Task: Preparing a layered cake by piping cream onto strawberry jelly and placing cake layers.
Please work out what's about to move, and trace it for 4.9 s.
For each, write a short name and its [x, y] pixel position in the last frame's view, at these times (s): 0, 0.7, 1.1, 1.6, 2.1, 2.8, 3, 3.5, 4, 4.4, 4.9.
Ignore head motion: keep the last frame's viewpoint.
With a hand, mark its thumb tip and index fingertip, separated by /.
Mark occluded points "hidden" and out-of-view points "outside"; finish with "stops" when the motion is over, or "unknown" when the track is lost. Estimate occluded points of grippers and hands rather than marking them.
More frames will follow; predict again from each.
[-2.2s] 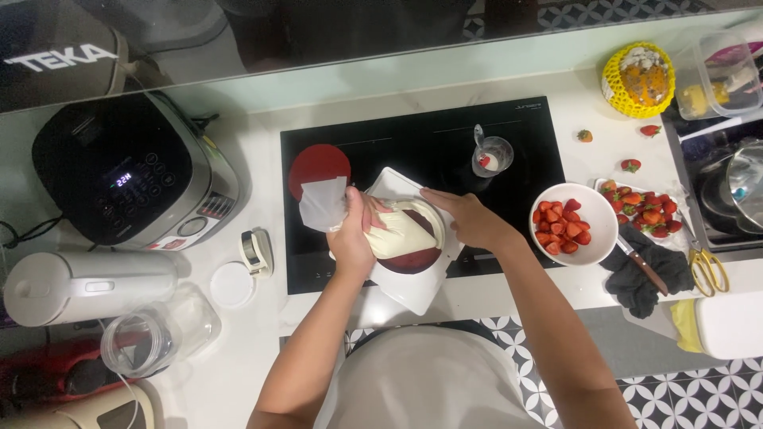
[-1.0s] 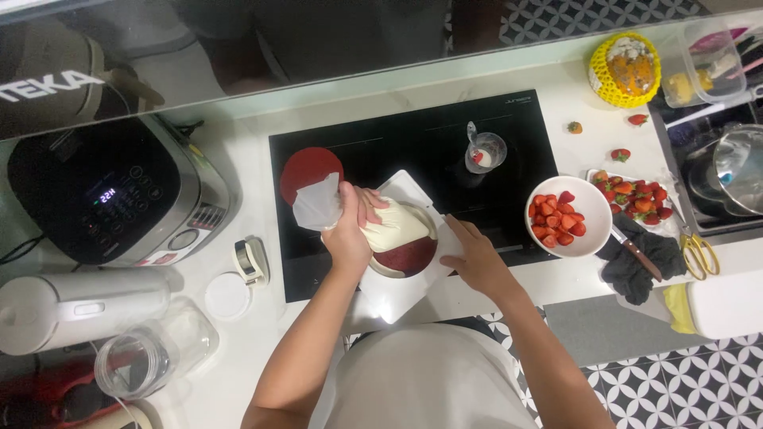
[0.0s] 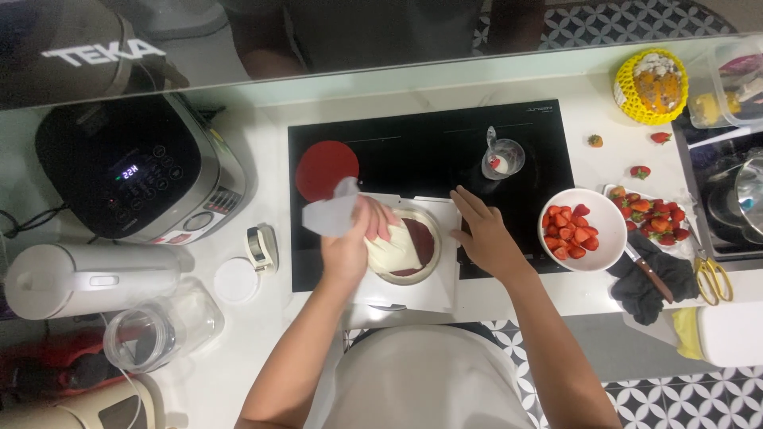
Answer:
piping bag of cream: [377, 237] [388, 208] [391, 211] [378, 210] [380, 210] [386, 211] [394, 212] [399, 215] [402, 218] [413, 226] [416, 205]
left hand: [367, 195]/[370, 230] [402, 203]/[404, 196] [397, 197]/[401, 201] [389, 204]/[395, 198] [389, 202]/[394, 199] [394, 202]/[400, 199] [397, 204]/[400, 201] [397, 198]/[396, 209] [401, 212]/[404, 223] [417, 219]/[418, 239] [424, 199]/[432, 207]
right hand: [452, 238]/[452, 195] [442, 291]/[446, 229] [438, 273]/[442, 235] [406, 265]/[407, 246] [404, 264]/[408, 244] [408, 274]/[418, 223] [427, 273]/[447, 211] [444, 283]/[466, 222] [446, 284]/[465, 227] stops

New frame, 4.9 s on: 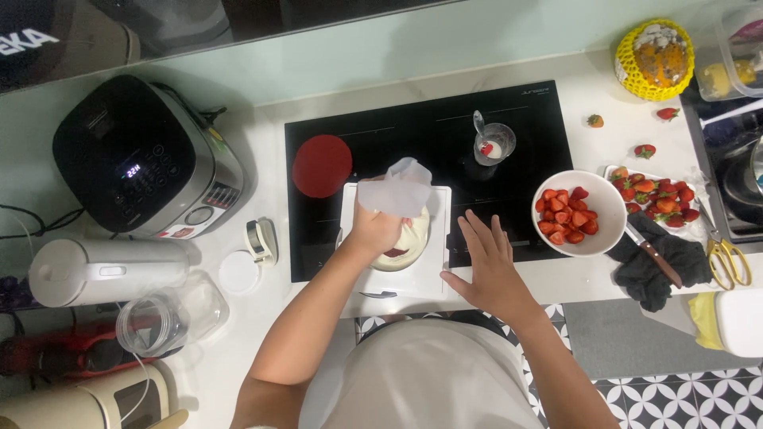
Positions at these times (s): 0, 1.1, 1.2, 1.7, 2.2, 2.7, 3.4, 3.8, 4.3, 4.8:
piping bag of cream: [401, 200] [363, 207] [367, 211] [396, 196] [392, 209] [392, 203] [426, 177] [525, 242] [492, 238] [500, 258]
left hand: [409, 194]/[417, 202] [369, 198]/[374, 215] [374, 205]/[379, 219] [400, 184]/[408, 198] [392, 203]/[399, 216] [395, 191]/[402, 205] [434, 127]/[443, 165] [350, 147]/[346, 139] [316, 166]/[300, 168] [326, 162]/[305, 161]
right hand: [443, 276]/[463, 220] [443, 273]/[463, 219] [444, 273]/[463, 219] [443, 273]/[464, 220] [445, 273]/[464, 219] [448, 271]/[469, 217] [443, 258]/[480, 142] [513, 286]/[554, 208] [486, 274]/[519, 231] [685, 284]/[695, 295]

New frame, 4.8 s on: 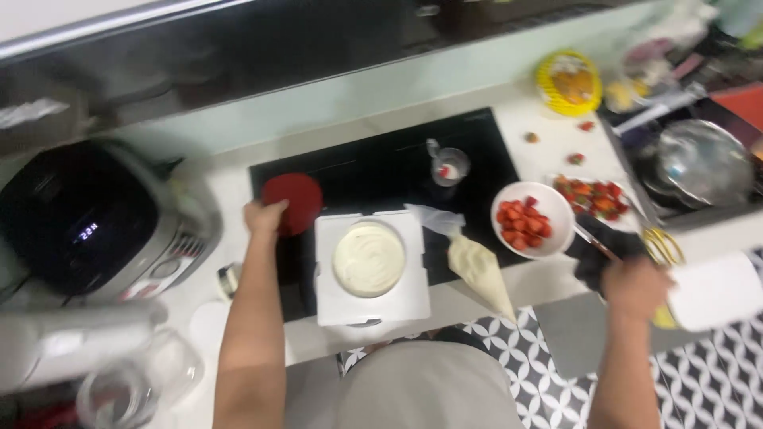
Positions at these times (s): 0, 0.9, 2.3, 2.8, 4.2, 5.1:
round red cake layer: [293, 201] [297, 168] [250, 200] [332, 235] [344, 247] [356, 249]
left hand: [284, 201]/[262, 204] [289, 170]/[291, 169] [262, 204]/[265, 203] [333, 245]/[331, 239] [347, 264]/[332, 227] [354, 263]/[349, 230]
right hand: [617, 261]/[627, 269] [587, 270]/[588, 260] [320, 181]/[318, 180] [386, 221]/[378, 214] [390, 243]/[379, 218] [390, 244]/[381, 224]

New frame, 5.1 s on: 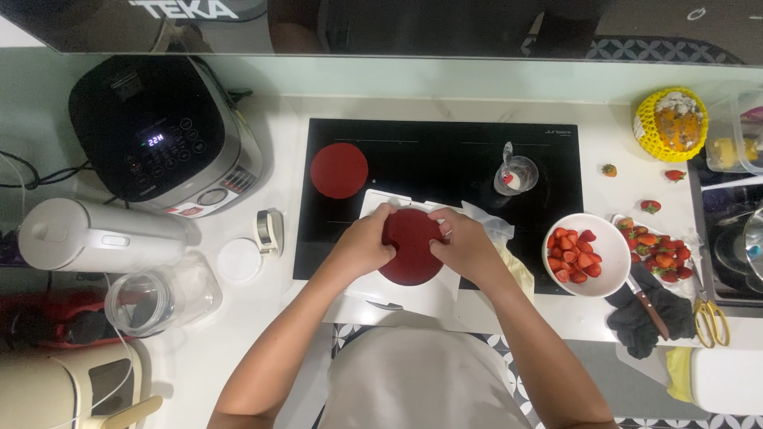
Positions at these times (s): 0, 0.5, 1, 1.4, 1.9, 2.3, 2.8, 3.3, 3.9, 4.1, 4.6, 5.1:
left hand: [391, 250]/[395, 215] [389, 249]/[389, 223] [389, 250]/[392, 221] [383, 250]/[386, 228] [383, 250]/[392, 228] [389, 240]/[399, 213] [367, 255]/[376, 248] [366, 282]/[389, 269] [373, 264]/[381, 251] [376, 254]/[381, 239] [381, 242]/[382, 232] [366, 237]/[374, 241]
right hand: [432, 243]/[429, 219] [431, 242]/[429, 219] [431, 241]/[434, 221] [432, 245]/[433, 226] [434, 254]/[425, 233] [434, 252]/[423, 229] [462, 264]/[441, 259] [450, 277]/[424, 273] [445, 272]/[432, 257] [438, 267]/[436, 252] [423, 247]/[413, 221] [446, 243]/[434, 234]

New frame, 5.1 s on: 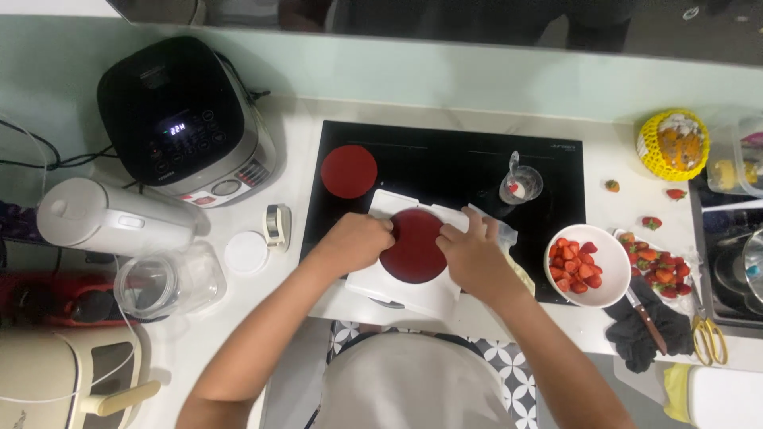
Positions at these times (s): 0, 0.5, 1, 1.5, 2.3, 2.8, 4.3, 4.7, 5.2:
piping bag of cream: [515, 265] [515, 265] [515, 265] [515, 265] [530, 278] [456, 254] [422, 236] [416, 239] [410, 242]
round red cake layer: [414, 245] [414, 251] [414, 252] [419, 250] [418, 272] stops
left hand: [377, 241]/[384, 245] [370, 260]/[375, 266] [375, 286]/[397, 285] [382, 294]/[408, 281] [431, 264]/[426, 278] [448, 192]/[479, 198] [365, 190]/[376, 233] [372, 193]/[379, 237] [375, 198]/[377, 243]
right hand: [455, 250]/[443, 241] [451, 284]/[440, 277] [417, 324]/[419, 288] [420, 284]/[433, 248] [512, 306]/[549, 273] [434, 275]/[459, 210] [437, 320]/[469, 264] [449, 314]/[467, 252] [467, 283]/[456, 227]

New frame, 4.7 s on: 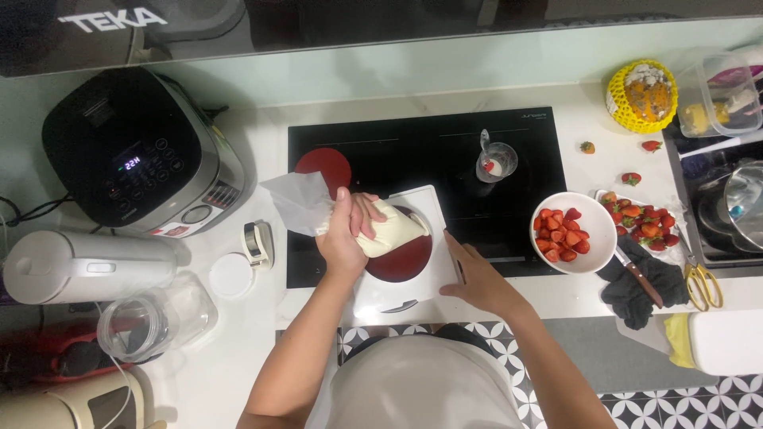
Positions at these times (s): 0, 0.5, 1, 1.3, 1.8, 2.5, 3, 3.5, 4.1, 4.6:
cake on white square board: [396, 250] [391, 248] [387, 246] [383, 248] [382, 249] [383, 247] [387, 243] [389, 244] [391, 239] [391, 235]
left hand: [338, 188]/[352, 230] [342, 192]/[352, 236] [345, 196]/[354, 240] [339, 197]/[349, 242] [332, 195]/[347, 237] [341, 196]/[349, 240] [339, 195]/[349, 240] [345, 186]/[359, 226] [355, 187]/[364, 228] [358, 187]/[364, 229]
right hand: [441, 294]/[450, 231] [454, 261]/[434, 208] [448, 226]/[419, 188] [438, 212]/[431, 169] [417, 291]/[445, 239] [440, 255]/[438, 217] [444, 223]/[421, 193] [417, 291]/[446, 237] [434, 272]/[440, 213] [443, 241]/[423, 191]

